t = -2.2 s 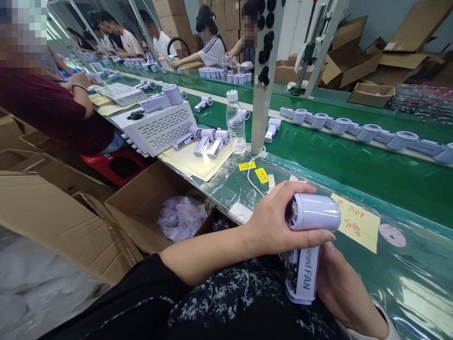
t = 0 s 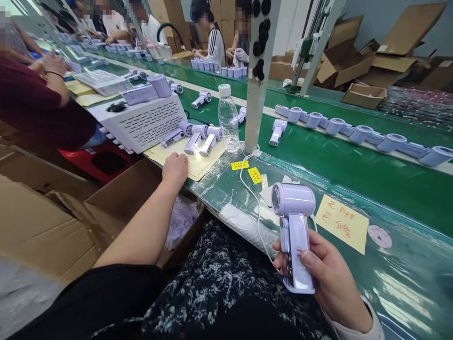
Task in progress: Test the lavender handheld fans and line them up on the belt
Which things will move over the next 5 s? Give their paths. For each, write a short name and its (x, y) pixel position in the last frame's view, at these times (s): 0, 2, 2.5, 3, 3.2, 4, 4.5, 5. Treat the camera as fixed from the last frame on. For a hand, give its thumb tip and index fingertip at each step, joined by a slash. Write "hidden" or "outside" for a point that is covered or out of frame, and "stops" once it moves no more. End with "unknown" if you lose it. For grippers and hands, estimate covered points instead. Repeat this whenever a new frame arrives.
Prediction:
lavender handheld fan: (295, 231) (275, 224) (285, 228) (290, 235) (303, 236) (315, 237) (290, 228) (280, 223)
translucent plastic bag: hidden hidden hidden hidden (234, 179) (243, 184) stops
right hand: (300, 252)/(284, 236) (273, 234)/(264, 231) (286, 236)/(275, 233) (292, 239)/(279, 237) (304, 243)/(291, 243) (316, 242)/(303, 239) (293, 246)/(292, 225) (287, 240)/(284, 221)

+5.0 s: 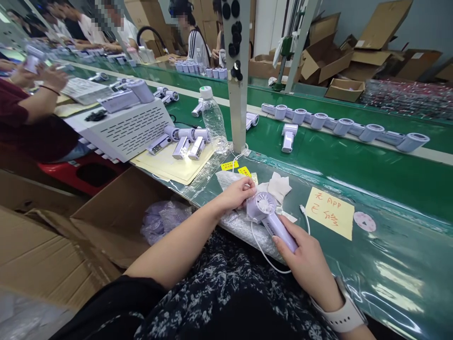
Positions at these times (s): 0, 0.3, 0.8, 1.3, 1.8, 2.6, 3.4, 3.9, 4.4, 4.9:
lavender handheld fan: (270, 218) (266, 215) (287, 227) (261, 233) (226, 227) (277, 219) (266, 215) (255, 219) hidden hidden
lavender handheld fan: (251, 120) (251, 120) (251, 120) (251, 120) (251, 120) (251, 120) (251, 120) (251, 120) (251, 120) (275, 123)
translucent plastic bag: (232, 183) (231, 183) (274, 189) (248, 222) (217, 223) (277, 219) (266, 215) (255, 214) hidden hidden
left hand: (259, 191)/(255, 191) (259, 187)/(259, 185) (265, 205)/(282, 183) (254, 192)/(259, 160) (212, 198)/(216, 180) (257, 203)/(263, 199) (260, 220)/(252, 200) (250, 206)/(255, 184) unknown
right hand: (277, 234)/(274, 216) (272, 232)/(269, 214) (292, 219)/(280, 230) (281, 243)/(273, 239) (237, 242)/(232, 224) (292, 231)/(282, 226) (280, 228)/(278, 225) (263, 227)/(262, 223) (290, 210)/(287, 201) (301, 210)/(301, 216)

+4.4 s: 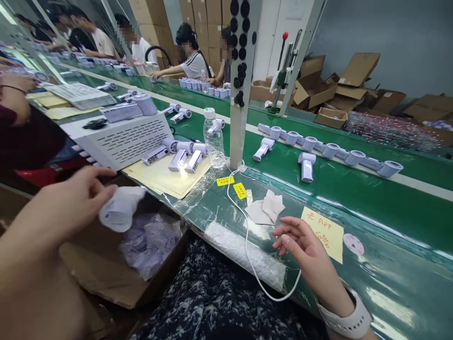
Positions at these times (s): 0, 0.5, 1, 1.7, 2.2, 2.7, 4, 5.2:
lavender handheld fan: (263, 148) (270, 146) (305, 157) (279, 170) (263, 202) (264, 209) (245, 217) (242, 221)
lavender handheld fan: (306, 165) (306, 165) (306, 165) (279, 186) (276, 191) (280, 193) (265, 202) (300, 221)
white charging cable: (253, 269) (252, 265) (243, 232) (253, 276) (257, 298) (259, 309) (260, 303) (256, 280)
right hand: (285, 233)/(282, 222) (295, 231)/(296, 237) (291, 232)/(287, 233) (288, 230)/(283, 236) (282, 263)/(274, 270) (274, 249)/(263, 269) (270, 249)/(266, 271) (284, 234)/(287, 222)

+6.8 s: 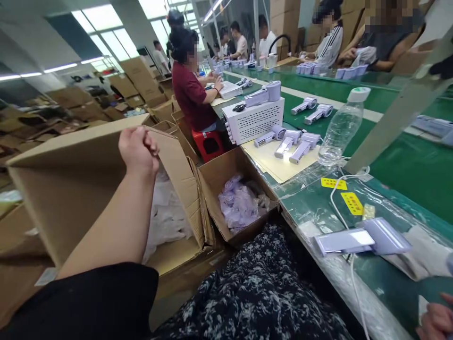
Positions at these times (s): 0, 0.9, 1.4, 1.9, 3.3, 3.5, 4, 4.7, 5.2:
lavender handheld fan: hidden hidden outside outside outside (369, 255) (377, 272) (397, 312) (390, 288)
translucent plastic bag: hidden hidden hidden hidden (346, 219) (343, 207) (337, 197) (359, 263) (412, 299)

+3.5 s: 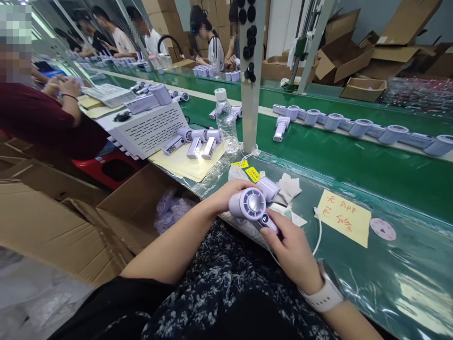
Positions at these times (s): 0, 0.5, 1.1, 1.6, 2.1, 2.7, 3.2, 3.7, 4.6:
lavender handheld fan: (268, 189) (268, 189) (268, 189) (268, 189) (268, 189) (268, 189) (257, 199) (226, 181) (248, 176)
lavender handheld fan: (256, 211) (253, 221) (244, 244) (232, 233) (201, 224) (166, 217) hidden hidden hidden
lavender handheld fan: (281, 127) (281, 127) (281, 127) (281, 127) (281, 127) (281, 127) (281, 127) (304, 126) (264, 171)
translucent plastic bag: (239, 184) (221, 181) (223, 226) (241, 232) (201, 222) (166, 219) hidden hidden hidden
white charging cable: (276, 260) (276, 260) (276, 260) (276, 260) (276, 260) (274, 267) (273, 258) (268, 249) (271, 270)
left hand: (257, 195)/(258, 196) (249, 201)/(272, 185) (252, 207)/(274, 171) (236, 190)/(238, 166) (184, 191)/(190, 167) (156, 198)/(159, 192) (250, 197)/(244, 189) (231, 181)/(234, 184) (235, 167)/(258, 179)
right hand: (265, 224)/(262, 212) (253, 219)/(254, 215) (231, 263)/(236, 228) (269, 243)/(263, 253) (314, 207)/(323, 198) (303, 209)/(303, 208) (296, 209)/(295, 211) (290, 146)/(293, 142) (293, 217)/(296, 223)

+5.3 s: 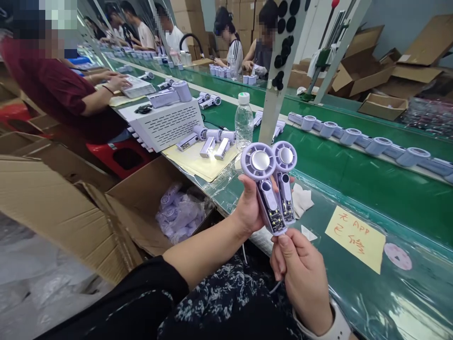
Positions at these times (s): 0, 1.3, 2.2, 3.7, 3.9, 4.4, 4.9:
lavender handheld fan: (265, 186) (331, 233) (308, 211) (306, 212) stops
lavender handheld fan: (285, 178) hidden hidden hidden hidden (424, 269) (412, 266)
white charging cable: (273, 288) (288, 274) stops
left hand: (240, 175)/(274, 194) (297, 231)/(293, 204) (312, 236)/(300, 219) (307, 227)/(300, 213) (304, 224)/(297, 212) (300, 236)/(295, 211) (303, 239)/(296, 215)
right hand: (281, 228)/(274, 248) (326, 249)/(321, 220) (336, 246)/(322, 236) (340, 248)/(324, 244) (341, 245)/(324, 244) (342, 245)/(329, 239) (340, 245)/(328, 243)

